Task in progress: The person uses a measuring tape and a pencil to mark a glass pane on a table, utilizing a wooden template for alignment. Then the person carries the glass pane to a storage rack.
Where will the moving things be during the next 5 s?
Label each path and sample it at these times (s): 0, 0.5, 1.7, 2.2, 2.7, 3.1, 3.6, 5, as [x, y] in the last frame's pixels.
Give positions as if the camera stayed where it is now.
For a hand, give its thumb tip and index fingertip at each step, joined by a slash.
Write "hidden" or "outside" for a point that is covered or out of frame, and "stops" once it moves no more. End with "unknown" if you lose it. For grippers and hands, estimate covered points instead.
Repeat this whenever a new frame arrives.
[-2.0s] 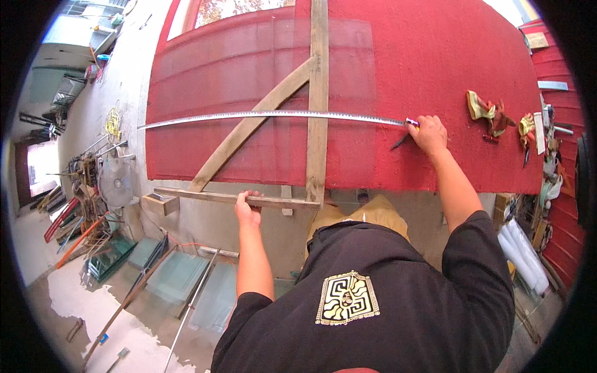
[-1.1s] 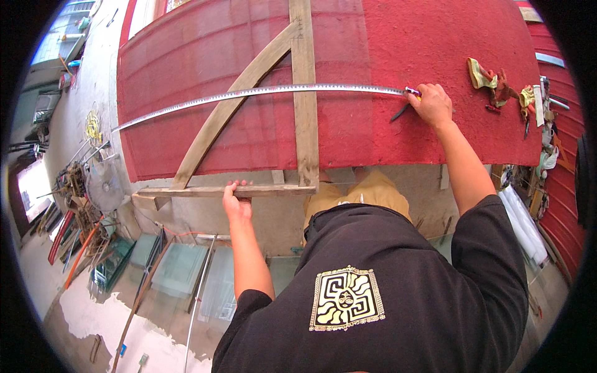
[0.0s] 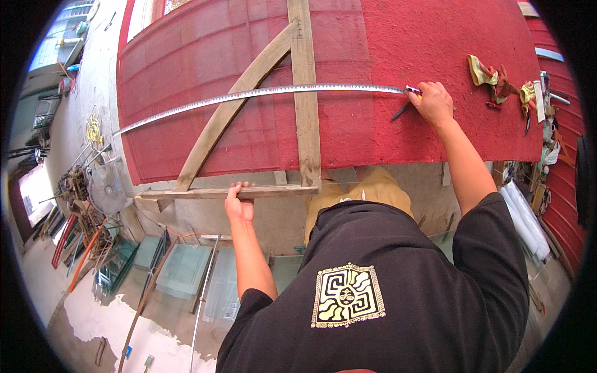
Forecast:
yellow tape measure: [417, 95] [417, 95] [409, 115] [430, 113] stops
purple pen-style glass cutter: [413, 90] [414, 90] [407, 112] [426, 104] [415, 62] [376, 36] outside outside
braced wooden square template: [277, 49] [278, 49] [264, 61] [264, 61] [276, 51] [281, 50] [281, 52] [276, 49]
left hand: [239, 187]/[234, 183] [239, 187]/[234, 183] [222, 197]/[223, 193] [223, 162]/[212, 151] [268, 81]/[266, 62] [267, 76]/[272, 58] stops
right hand: [412, 94]/[423, 93] [412, 94]/[423, 93] [403, 117]/[411, 119] [421, 105]/[433, 105] [424, 54]/[408, 56] [389, 32]/[371, 27] outside outside

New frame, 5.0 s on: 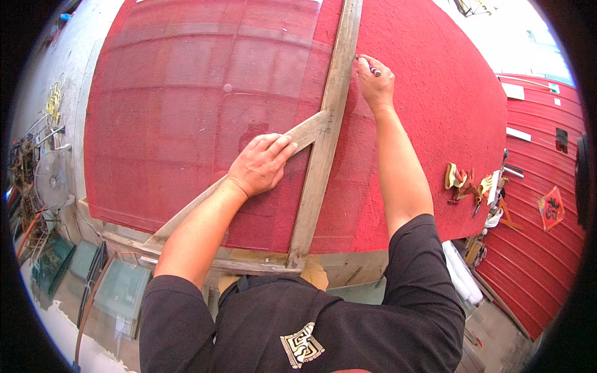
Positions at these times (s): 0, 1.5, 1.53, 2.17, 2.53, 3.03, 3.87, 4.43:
purple pen-style glass cutter: [369, 67] [347, 160] [340, 173] [307, 285] [305, 286] [305, 262] [336, 273] [382, 328]
braced wooden square template: [301, 135] [301, 130] [298, 128] [291, 117] [289, 111] [391, 60] stops
narrow glass strip: hidden hidden hidden hidden hidden [365, 270] [413, 320] [453, 371]
left hand: [282, 164]/[295, 145] [280, 160]/[293, 144] [280, 160]/[293, 145] [280, 148]/[294, 135] [279, 148]/[294, 136] [280, 186]/[286, 172] outside/[357, 371] unknown
right hand: [362, 60]/[363, 57] [340, 159]/[340, 150] [336, 169]/[336, 159] [303, 282]/[307, 275] [297, 284]/[294, 281] [307, 248]/[295, 245] [337, 265]/[330, 254] [386, 323]/[382, 315]

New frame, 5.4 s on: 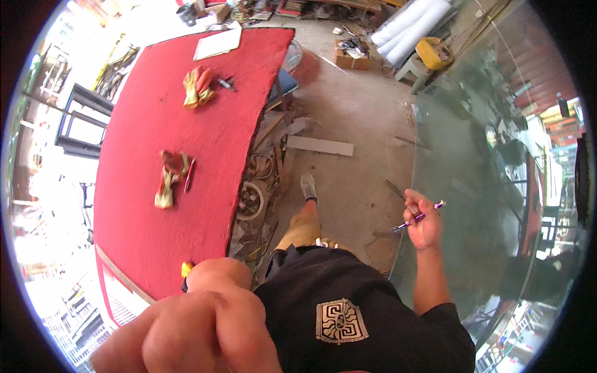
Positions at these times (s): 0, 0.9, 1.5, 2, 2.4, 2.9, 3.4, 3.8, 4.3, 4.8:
purple pen-style glass cutter: [417, 217] [401, 71] [303, 34] [290, 42] [348, 67] [329, 34] [247, 38] [217, 54] stops
narrow glass strip: [413, 163] [377, 1] outside [256, 13] [254, 19] hidden hidden hidden hidden hidden
right hand: [425, 202]/[410, 193] [392, 62]/[388, 64] [294, 35]/[292, 39] [286, 42]/[291, 46] [346, 67]/[353, 71] [323, 30]/[324, 34] [250, 39]/[243, 36] [221, 55]/[219, 55] [192, 117]/[179, 115] [209, 243]/[193, 252]

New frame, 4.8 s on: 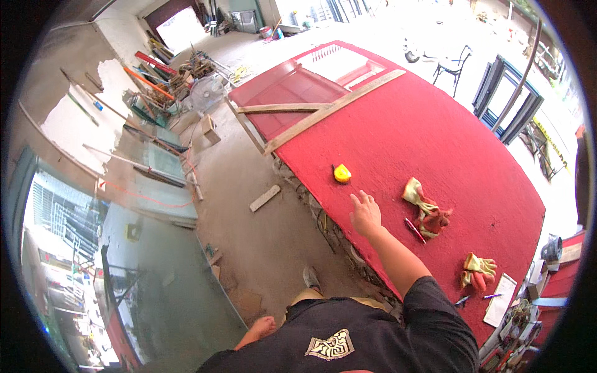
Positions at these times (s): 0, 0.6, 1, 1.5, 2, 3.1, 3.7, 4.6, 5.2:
yellow tape measure: [342, 173] [341, 174] [370, 187] [450, 205] [449, 210] stops
braced wooden square template: [300, 108] [300, 108] [300, 108] [300, 108] [295, 111] [397, 155] [437, 220] [365, 144] [365, 144]
left hand: [273, 318]/[277, 319] [244, 264]/[247, 265] [249, 248]/[253, 251] [251, 167]/[253, 171] [260, 140]/[261, 144] [336, 175]/[343, 179] [272, 159]/[275, 161] [273, 150]/[277, 156] [260, 140]/[265, 147]
right hand: [353, 213]/[355, 194] [337, 179]/[345, 165] [369, 186]/[372, 171] [424, 201]/[433, 197] [312, 159]/[323, 158] [416, 228]/[410, 230] [440, 277]/[444, 287] [315, 160]/[322, 164] [329, 115]/[323, 123]

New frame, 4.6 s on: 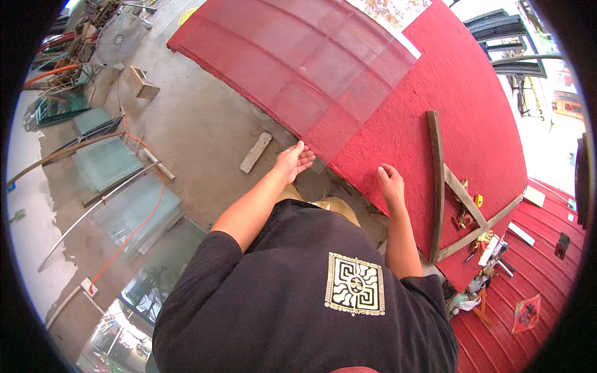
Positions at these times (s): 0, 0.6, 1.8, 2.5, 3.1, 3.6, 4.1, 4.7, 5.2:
large glass pane: [298, 70] [307, 70] [276, 17] outside outside [144, 11] [113, 16] [68, 97] [63, 116]
left hand: [301, 141]/[307, 148] [288, 144]/[297, 152] [200, 92]/[215, 73] [137, 45]/[144, 40] [114, 55]/[122, 48] [89, 73]/[97, 69] [73, 62]/[86, 52] [64, 127]/[71, 106] [83, 141]/[84, 140]
right hand: [381, 168]/[383, 165] [400, 100]/[380, 99] [359, 2]/[346, 2] outside outside unknown

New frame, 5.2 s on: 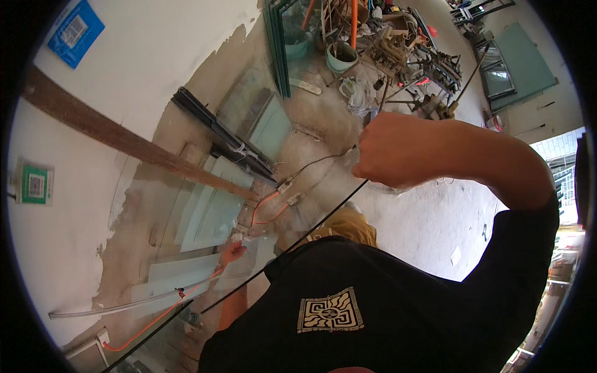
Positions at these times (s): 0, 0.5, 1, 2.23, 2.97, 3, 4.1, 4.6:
large glass pane: [275, 210] [321, 85] [308, 23] outside [298, 6] [298, 6] outside outside
left hand: [237, 245]/[239, 242] [265, 188]/[272, 179] [278, 120]/[282, 116] [300, 50]/[302, 50] [298, 49]/[298, 49] [297, 50]/[297, 51] [294, 115]/[297, 119] [329, 130]/[327, 135]
right hand: [382, 166]/[385, 165] [373, 53]/[372, 54] [352, 6]/[348, 8] outside/[327, 2] [327, 3]/[324, 6] [326, 3]/[323, 7] [347, 37]/[347, 39] [325, 40]/[321, 41]

